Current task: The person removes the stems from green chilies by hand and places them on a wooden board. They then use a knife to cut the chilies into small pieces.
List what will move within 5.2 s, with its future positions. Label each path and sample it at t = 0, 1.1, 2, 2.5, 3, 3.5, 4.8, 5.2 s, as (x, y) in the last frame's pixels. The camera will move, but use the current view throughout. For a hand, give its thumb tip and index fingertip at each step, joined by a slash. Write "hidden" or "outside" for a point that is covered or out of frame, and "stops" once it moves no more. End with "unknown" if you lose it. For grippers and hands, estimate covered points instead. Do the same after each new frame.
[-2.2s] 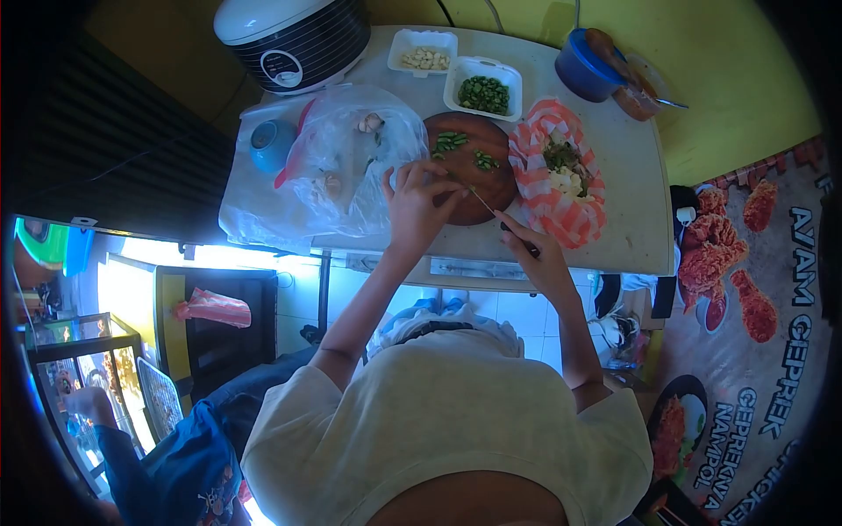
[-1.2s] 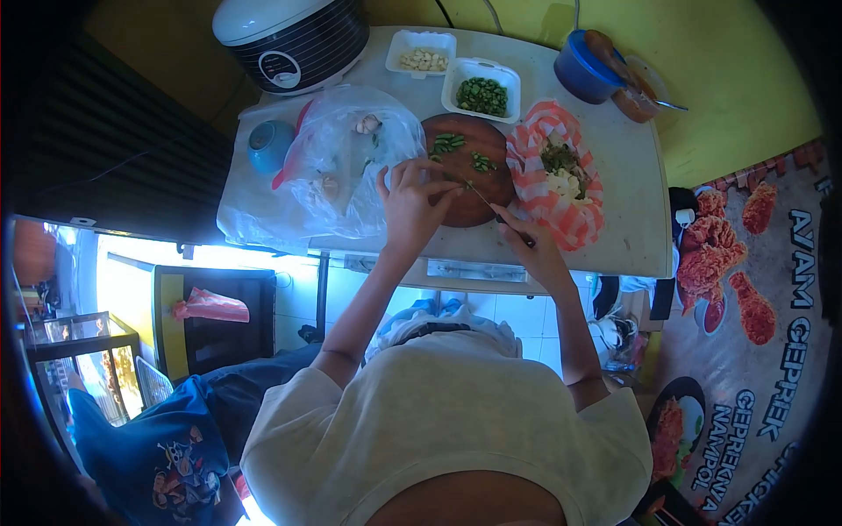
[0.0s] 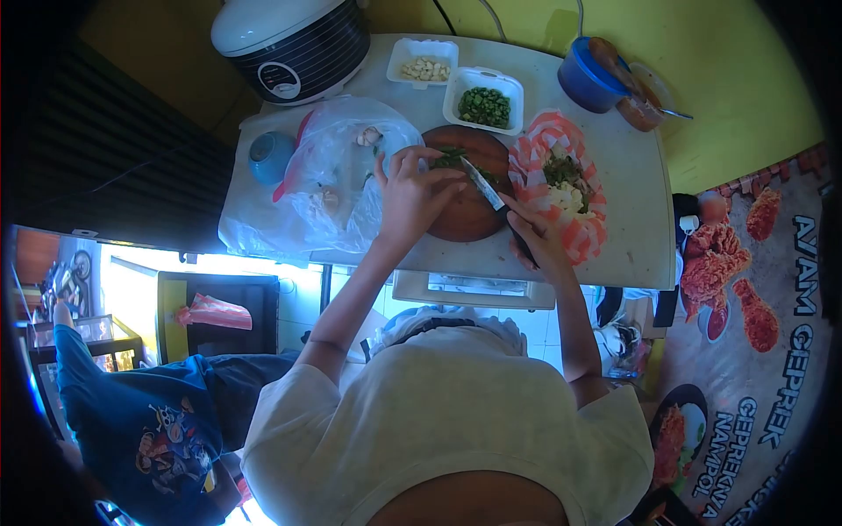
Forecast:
small knife with black handle: (495, 200) (495, 209) (489, 236) (487, 238) (491, 235) (486, 228) (483, 222) (487, 216)
green chili: hidden (456, 186) (460, 202) (460, 204) (463, 204) (461, 202) stops
left hand: (456, 189)/(455, 178) (445, 193)/(446, 187) (452, 212)/(451, 206) (453, 211)/(450, 206) (449, 210)/(451, 206) (449, 208)/(451, 203) (449, 206)/(448, 200) (445, 207)/(444, 202)
right hand: (512, 215)/(501, 196) (511, 226)/(501, 207) (495, 258)/(491, 232) (490, 256)/(488, 231) (494, 255)/(489, 229) (489, 245)/(486, 221) (486, 240)/(482, 217) (498, 233)/(489, 211)

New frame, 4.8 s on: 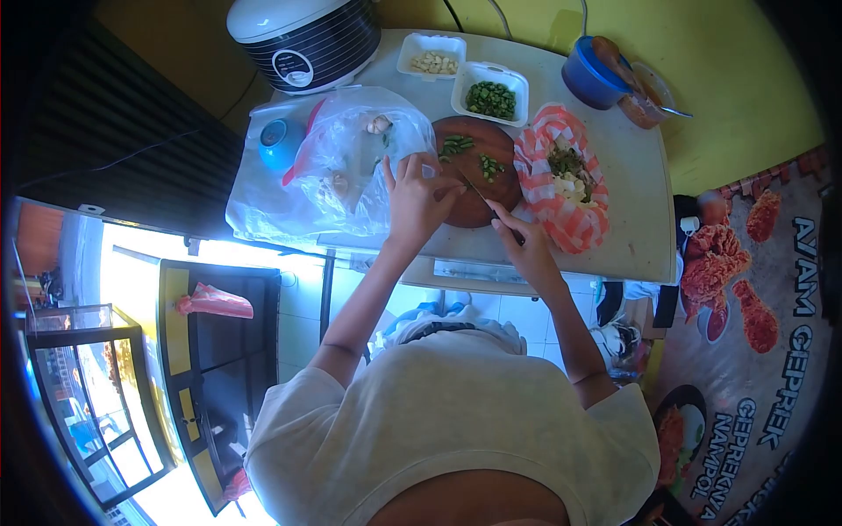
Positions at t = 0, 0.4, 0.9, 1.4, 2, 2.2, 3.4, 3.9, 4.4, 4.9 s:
small knife with black handle: (489, 206) (493, 201) (489, 208) (491, 213) (491, 214) (490, 213) (488, 211) (488, 187) (492, 199) (497, 195)
right hand: (493, 224)/(488, 203) (504, 217)/(495, 197) (497, 227)/(491, 203) (496, 231)/(491, 206) (497, 233)/(491, 207) (495, 234)/(490, 206) (491, 226)/(485, 201) (503, 206)/(495, 188) (510, 219)/(499, 200) (514, 215)/(502, 197)

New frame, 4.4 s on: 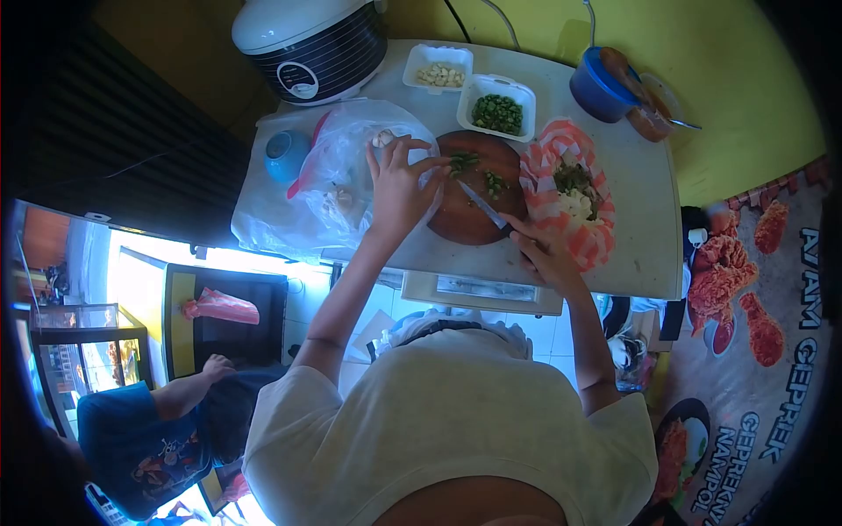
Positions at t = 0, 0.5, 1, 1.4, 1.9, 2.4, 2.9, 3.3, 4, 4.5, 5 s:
small knife with black handle: (496, 217) (501, 212) (506, 219) (499, 248) (497, 245) (489, 237) (503, 235) (498, 244) (525, 233) (572, 216) (538, 185)
green chili: hidden (458, 176) (475, 217) (476, 216) (476, 217) (465, 215) (461, 210) (473, 202) (485, 198) (507, 203) (505, 215)
left hand: (438, 177)/(441, 171) (449, 183)/(447, 179) (465, 221)/(463, 217) (469, 223)/(462, 222) (469, 223)/(463, 219) (456, 222)/(453, 216) (454, 218)/(448, 213) (463, 211)/(456, 205) (473, 203)/(468, 198) (497, 209)/(492, 203) (494, 218)/(491, 213)
right hand: (513, 238)/(503, 218) (517, 233)/(506, 215) (519, 240)/(511, 219) (506, 273)/(503, 245) (501, 269)/(500, 244) (499, 264)/(493, 236) (511, 259)/(508, 233) (512, 257)/(503, 236) (541, 248)/(532, 229) (580, 239)/(581, 215) (532, 213)/(533, 208)

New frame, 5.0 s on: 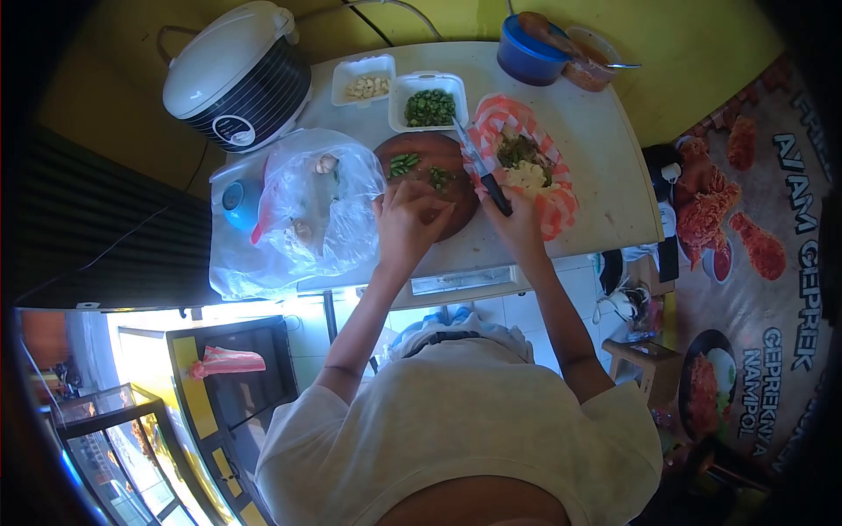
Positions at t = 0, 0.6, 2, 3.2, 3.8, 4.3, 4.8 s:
small knife with black handle: (480, 167) (480, 151) (454, 235) (454, 230) (450, 237) (446, 228) (442, 204)
green chili: (455, 205) (454, 205) (424, 209) (416, 208) (415, 208) (414, 208) hidden
left hand: (446, 211)/(441, 207) (445, 213)/(440, 208) (417, 217)/(413, 212) (408, 217)/(403, 214) (408, 216)/(402, 212) (408, 215)/(401, 211) (392, 196)/(391, 187)
right hand: (481, 196)/(482, 191) (480, 178)/(487, 180) (464, 255)/(456, 230) (462, 248)/(452, 224) (460, 256)/(452, 232) (455, 243)/(446, 221) (459, 223)/(448, 202)

